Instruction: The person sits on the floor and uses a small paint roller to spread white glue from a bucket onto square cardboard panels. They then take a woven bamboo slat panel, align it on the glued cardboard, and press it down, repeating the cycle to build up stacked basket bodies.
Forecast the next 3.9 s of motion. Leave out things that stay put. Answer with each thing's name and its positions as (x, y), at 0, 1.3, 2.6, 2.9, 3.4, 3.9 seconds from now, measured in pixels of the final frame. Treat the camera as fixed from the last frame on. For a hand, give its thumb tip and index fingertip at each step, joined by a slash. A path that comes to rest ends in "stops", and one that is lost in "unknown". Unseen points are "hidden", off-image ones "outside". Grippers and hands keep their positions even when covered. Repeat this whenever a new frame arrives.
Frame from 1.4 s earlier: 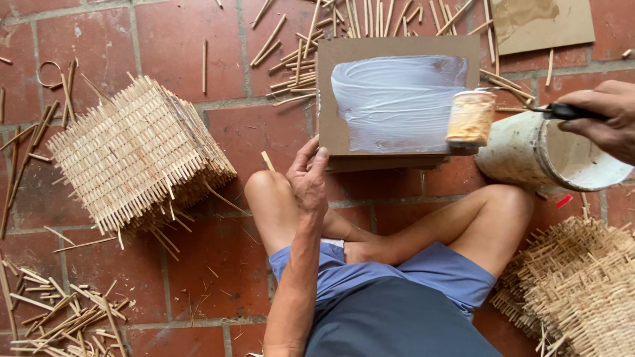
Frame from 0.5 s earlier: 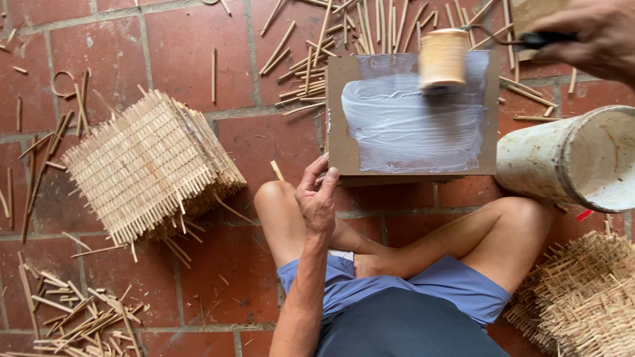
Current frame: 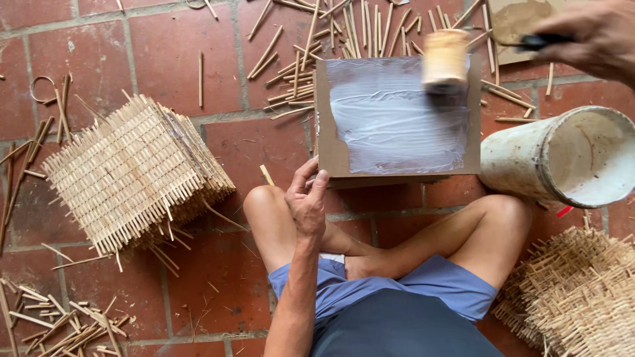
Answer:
small paint roller with black handle: (446, 60) (489, 65) (342, 116) (390, 121) (449, 127) (378, 151)
square cardboard panel: (398, 116) (397, 116) (397, 118) (400, 120) (390, 141) (390, 141)
left hand: (324, 173)/(318, 157) (323, 173)/(316, 159) (322, 172)/(318, 162) (319, 177)/(317, 167) (313, 189)/(311, 183) (330, 209)/(321, 198)
right hand: (537, 56)/(529, 42) (528, 77)/(525, 59) (417, 106)/(407, 90) (481, 113)/(466, 98) (507, 141)/(509, 124) (464, 149)/(459, 130)

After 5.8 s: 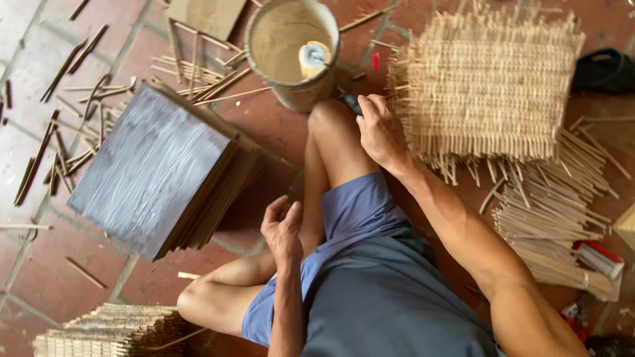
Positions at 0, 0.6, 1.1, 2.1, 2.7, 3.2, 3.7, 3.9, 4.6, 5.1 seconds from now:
woven bamboo slat panel: (491, 87) (460, 99) (455, 105) (502, 103) (408, 82) (162, 143) (185, 143) (189, 141) (190, 138) (239, 160)
left hand: (298, 204)/(290, 197) (405, 93)/(402, 75) (410, 91)/(408, 86) (464, 106)/(470, 94) (300, 130)/(297, 115) (74, 216)/(70, 213) (111, 207)/(107, 203) (115, 206)/(110, 203) (120, 204)/(117, 203) (160, 233)/(156, 230)
right hand: (366, 117)/(366, 96) (577, 119)/(580, 105) (558, 118)/(559, 101) (592, 145)/(596, 128) (557, 66)/(557, 62) (171, 75)/(171, 76) (199, 82)/(196, 81) (206, 82)/(204, 85) (212, 81)/(205, 82) (242, 123)/(233, 117)

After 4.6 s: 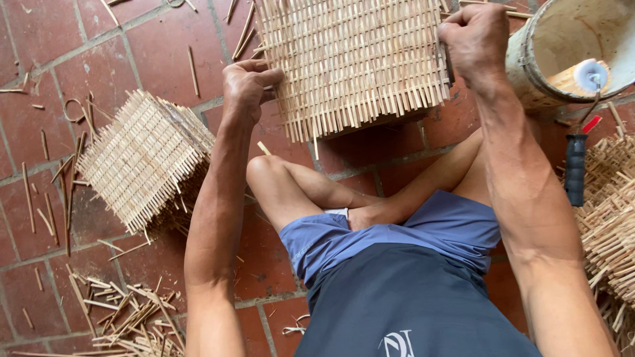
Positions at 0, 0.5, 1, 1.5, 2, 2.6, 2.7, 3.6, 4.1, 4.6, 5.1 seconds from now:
woven bamboo slat panel: (352, 52) (366, 104) (370, 100) (372, 98) (380, 93) (363, 104) (365, 102) (377, 99) (364, 111) (344, 101) (328, 96)
left hand: (280, 69)/(277, 64) (290, 122)/(287, 115) (292, 128)/(290, 119) (294, 132)/(292, 121) (296, 127)/(295, 118) (290, 134)/(289, 127) (290, 134)/(289, 127) (292, 114)/(292, 107) (291, 129)/(289, 123) (267, 132)/(263, 127) (246, 131)/(242, 127)
right hand: (448, 30)/(441, 26) (450, 100)/(448, 88) (441, 116)/(453, 114) (441, 115)/(456, 101) (439, 113)/(456, 96) (438, 123)/(452, 102) (440, 123)/(452, 103) (457, 104)/(458, 100) (449, 107)/(452, 106) (449, 87)/(454, 86) (438, 67)/(443, 62)

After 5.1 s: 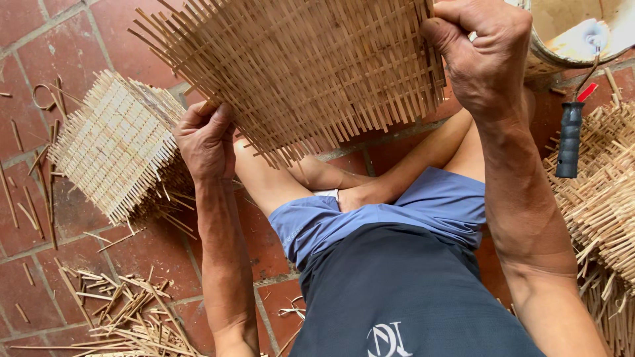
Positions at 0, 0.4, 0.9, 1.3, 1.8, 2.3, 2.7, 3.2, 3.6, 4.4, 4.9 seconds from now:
woven bamboo slat panel: (308, 64) (320, 59) (342, 85) (342, 89) (338, 93) (340, 91) (338, 96) (335, 97) (336, 98) (339, 101) (350, 87)
left hand: (221, 108)/(217, 103) (237, 112)/(234, 108) (262, 121)/(261, 117) (263, 118)/(261, 114) (262, 121)/(259, 116) (263, 119)/(260, 113) (259, 121)/(257, 116) (253, 127)/(249, 122) (255, 130)/(252, 125) (256, 129)/(253, 124) (266, 121)/(259, 112)
right hand: (429, 23)/(434, 17) (436, 28)/(437, 20) (432, 91)/(442, 63) (419, 88)/(437, 39) (420, 77)/(436, 34) (421, 77)/(432, 34) (420, 81)/(433, 38) (429, 131)/(430, 112) (419, 135)/(426, 114) (444, 124)/(434, 126) (429, 121)/(430, 113)

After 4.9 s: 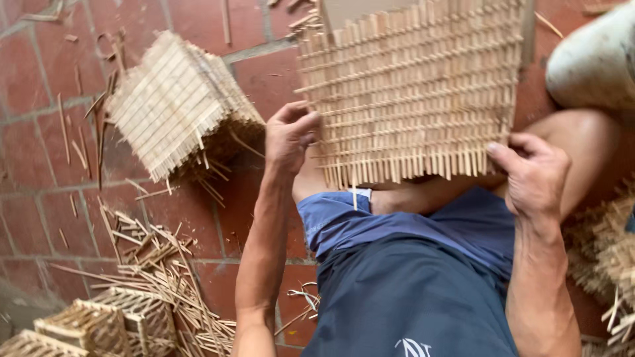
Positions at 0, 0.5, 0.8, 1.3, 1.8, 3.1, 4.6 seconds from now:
woven bamboo slat panel: (412, 94) (418, 79) (410, 92) (405, 90) (402, 92) (200, 99) (148, 100)
left hand: (315, 115)/(309, 103) (314, 56)/(314, 55) (316, 76)/(310, 69) (309, 78)/(305, 74) (302, 81)/(298, 79) (143, 113)/(140, 119) (138, 126)/(135, 124)
right hand: (493, 146)/(496, 137) (495, 138)/(503, 132) (493, 148)/(500, 141) (486, 152)/(491, 142) (476, 157)/(478, 151) (322, 52)/(322, 29) (218, 87)/(222, 78)

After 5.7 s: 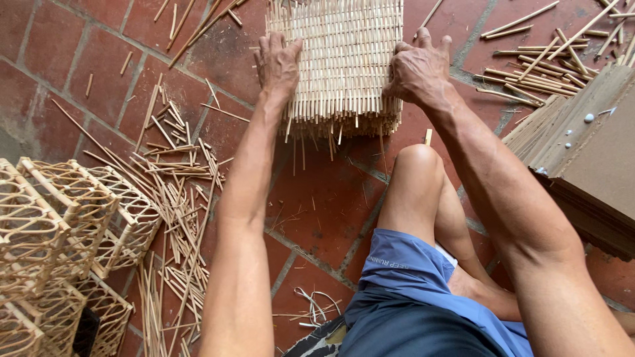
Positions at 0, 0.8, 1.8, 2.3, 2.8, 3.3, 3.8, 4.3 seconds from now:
woven bamboo slat panel: (337, 55) (333, 56) (335, 64) (338, 79) stops
left hand: (293, 46)/(298, 54) (354, 61)/(322, 17) (347, 72)/(342, 44) (542, 189)/(529, 144) (559, 205)/(565, 174) (558, 205)/(557, 170) (560, 206)/(561, 172) (562, 204)/(563, 170)
right hand: (384, 97)/(400, 82) (377, 85)/(389, 61) outside outside outside outside outside outside

